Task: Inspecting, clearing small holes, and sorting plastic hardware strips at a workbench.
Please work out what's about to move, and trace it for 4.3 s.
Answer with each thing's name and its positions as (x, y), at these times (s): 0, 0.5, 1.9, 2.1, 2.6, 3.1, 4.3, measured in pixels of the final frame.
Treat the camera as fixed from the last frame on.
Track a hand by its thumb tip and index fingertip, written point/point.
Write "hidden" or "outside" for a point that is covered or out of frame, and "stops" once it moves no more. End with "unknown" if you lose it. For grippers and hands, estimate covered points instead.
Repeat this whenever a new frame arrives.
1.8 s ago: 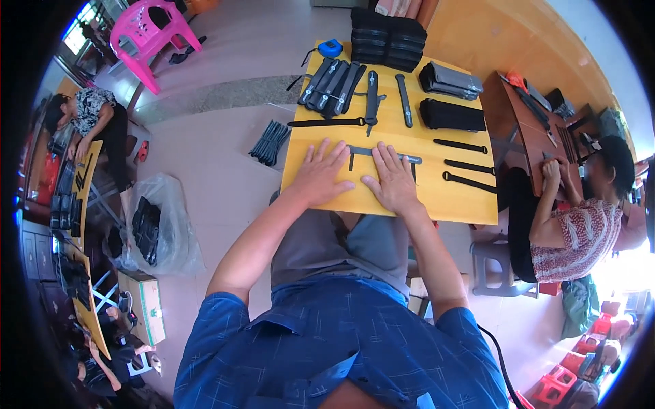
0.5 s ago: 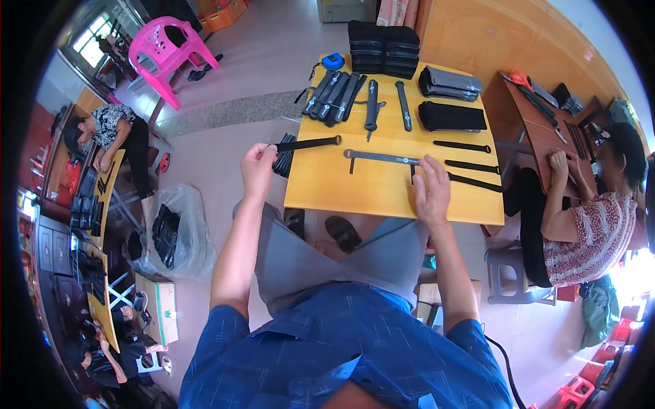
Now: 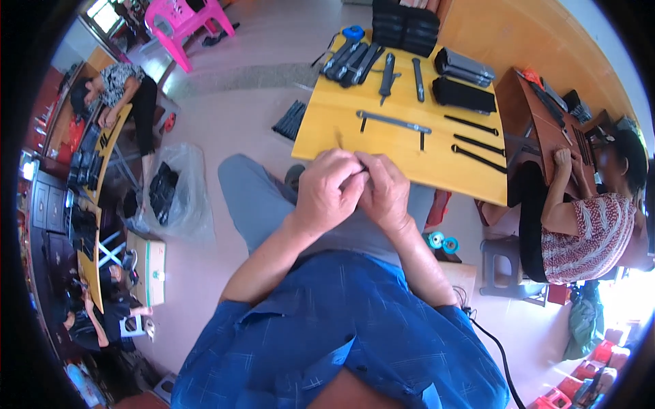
black and gray strap: (353, 169) (377, 178) (390, 126) (391, 123) (391, 120) (391, 118) (392, 115)
left hand: (360, 172)/(356, 169) (328, 183)/(340, 175) (353, 130)/(351, 136) (355, 126)/(353, 131) stops
right hand: (359, 173)/(359, 155) (409, 181)/(407, 172) (436, 142)/(432, 151) (437, 141)/(434, 150) (436, 142)/(434, 151) stops

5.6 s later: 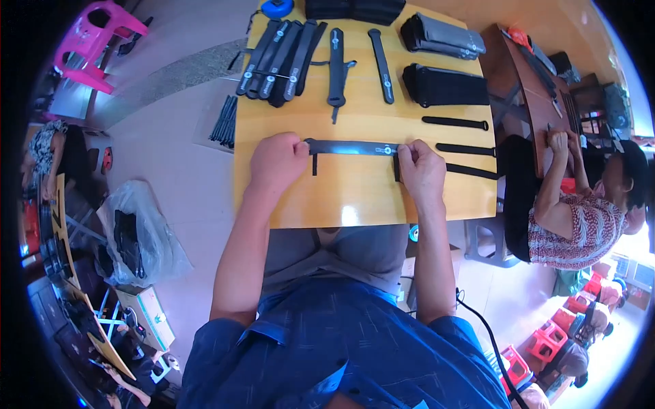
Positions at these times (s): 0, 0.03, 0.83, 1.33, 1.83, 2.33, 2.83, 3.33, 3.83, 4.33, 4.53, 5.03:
black and gray strap: (471, 171) (471, 171) (471, 171) (471, 171) (471, 171) (471, 171) (471, 171) (471, 193) (410, 217) (371, 224) (349, 200) (355, 170)
left hand: (305, 145)/(297, 153) (305, 144)/(297, 152) (333, 179)/(335, 138) (339, 189)/(333, 142) (322, 187)/(312, 139) (324, 185)/(313, 140) (320, 188)/(311, 142) (332, 226)/(332, 187) (348, 233)/(352, 213) (341, 219)/(337, 213) (309, 192)/(307, 194) (299, 168)/(300, 172)
right hand: (402, 146)/(407, 155) (403, 145)/(408, 153) (342, 178)/(349, 140) unknown

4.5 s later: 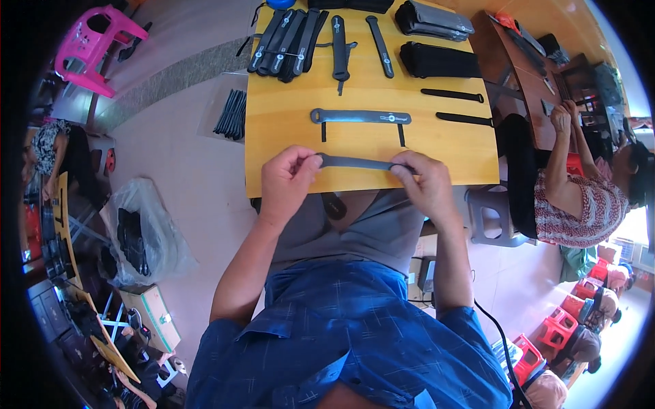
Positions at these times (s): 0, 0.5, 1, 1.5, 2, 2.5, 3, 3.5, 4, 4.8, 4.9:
black and gray strap: (358, 163) (361, 135) (363, 123) stops
left hand: (318, 159)/(316, 161) (308, 138)/(308, 142) (310, 131)/(306, 137) (312, 129)/(306, 136) (312, 130)/(306, 136) (312, 129)/(307, 135) (312, 132)/(306, 137) (312, 132)/(304, 137) (317, 132)/(309, 137) (315, 128)/(306, 134) (316, 127)/(307, 133)
right hand: (395, 168)/(396, 163) (411, 138)/(410, 137) (416, 129)/(416, 125) (417, 131)/(417, 127) (417, 132)/(417, 129) (417, 130)/(417, 128) (417, 132)/(416, 129) (415, 133)/(416, 130) (418, 133)/(419, 131) (412, 126)/(419, 114) (406, 125)/(414, 107)

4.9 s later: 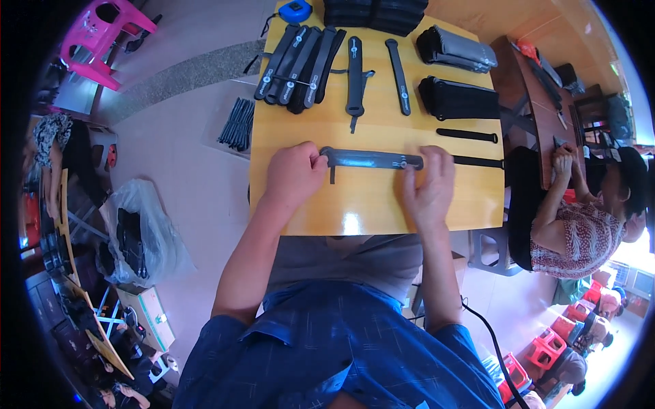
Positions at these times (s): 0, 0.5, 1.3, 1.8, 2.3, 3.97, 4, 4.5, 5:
black and gray strap: (477, 162) (477, 162) (477, 162) (477, 162) (477, 162) (419, 254) (416, 249) (401, 241) (385, 226)
left hand: (324, 160)/(314, 166) (325, 151)/(315, 157) (375, 197)/(360, 147) unknown
right hand: (417, 166)/(428, 149) (370, 185)/(386, 152) (370, 186)/(404, 152) (372, 183)/(411, 152) (350, 197)/(377, 152) (448, 245)/(451, 236) (457, 240)/(458, 230) unknown

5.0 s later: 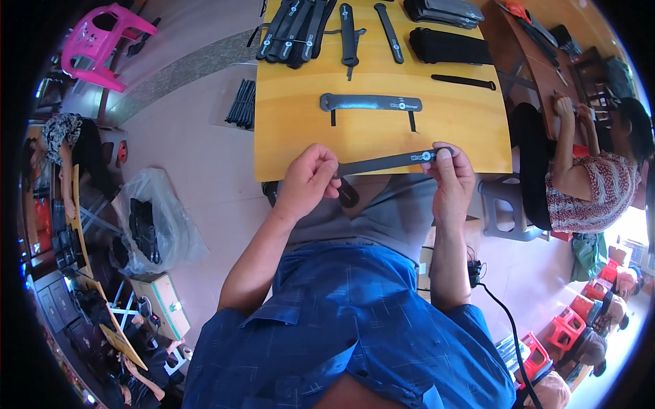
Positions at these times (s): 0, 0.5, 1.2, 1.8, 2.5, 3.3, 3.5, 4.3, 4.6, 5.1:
black and gray strap: (389, 162) (383, 147) (376, 116) (374, 110) (372, 107) stops
left hand: (335, 164)/(335, 163) (327, 154)/(330, 148) (318, 121)/(319, 128) (320, 119)/(318, 124) (320, 119)/(318, 124) (322, 118)/(318, 123) (319, 118)/(314, 125) (317, 120)/(314, 125) (318, 116)/(313, 123) (321, 126)/(310, 110)
right hand: (445, 150)/(434, 144) (440, 145)/(435, 140) (432, 120)/(434, 116) (431, 115)/(431, 115) (429, 114)/(429, 115) (428, 115)/(428, 115) (424, 115)/(424, 115) (422, 118)/(423, 119) (421, 117)/(423, 118) (416, 116)/(427, 94)

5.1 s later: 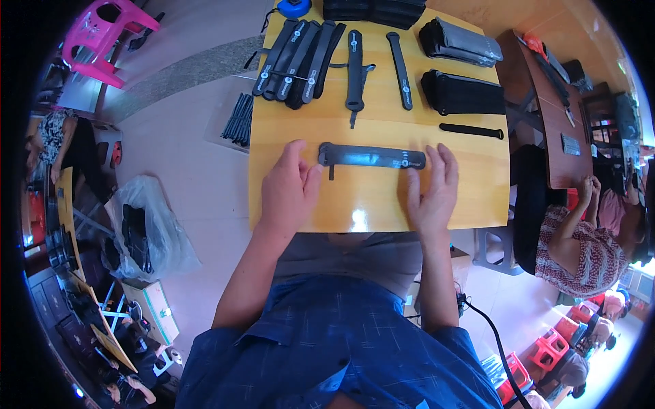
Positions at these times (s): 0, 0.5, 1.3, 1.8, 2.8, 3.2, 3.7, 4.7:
black and gray strap: (471, 130) (471, 130) (471, 130) (471, 130) (480, 133) (460, 203) (390, 206) (372, 166)
left hand: (317, 173)/(307, 154) (386, 207)/(376, 153) (358, 197)/(339, 150) (346, 183)/(331, 138) (334, 185)/(335, 161) (376, 222)/(382, 197) (337, 209)/(337, 212) (316, 168)/(314, 173)
right hand: (417, 170)/(432, 148) (366, 193)/(379, 155) (367, 194)/(394, 156) (362, 189)/(387, 147) (447, 123)/(447, 119) (509, 183)/(507, 177) (452, 193)/(452, 188) (428, 171)/(427, 180)

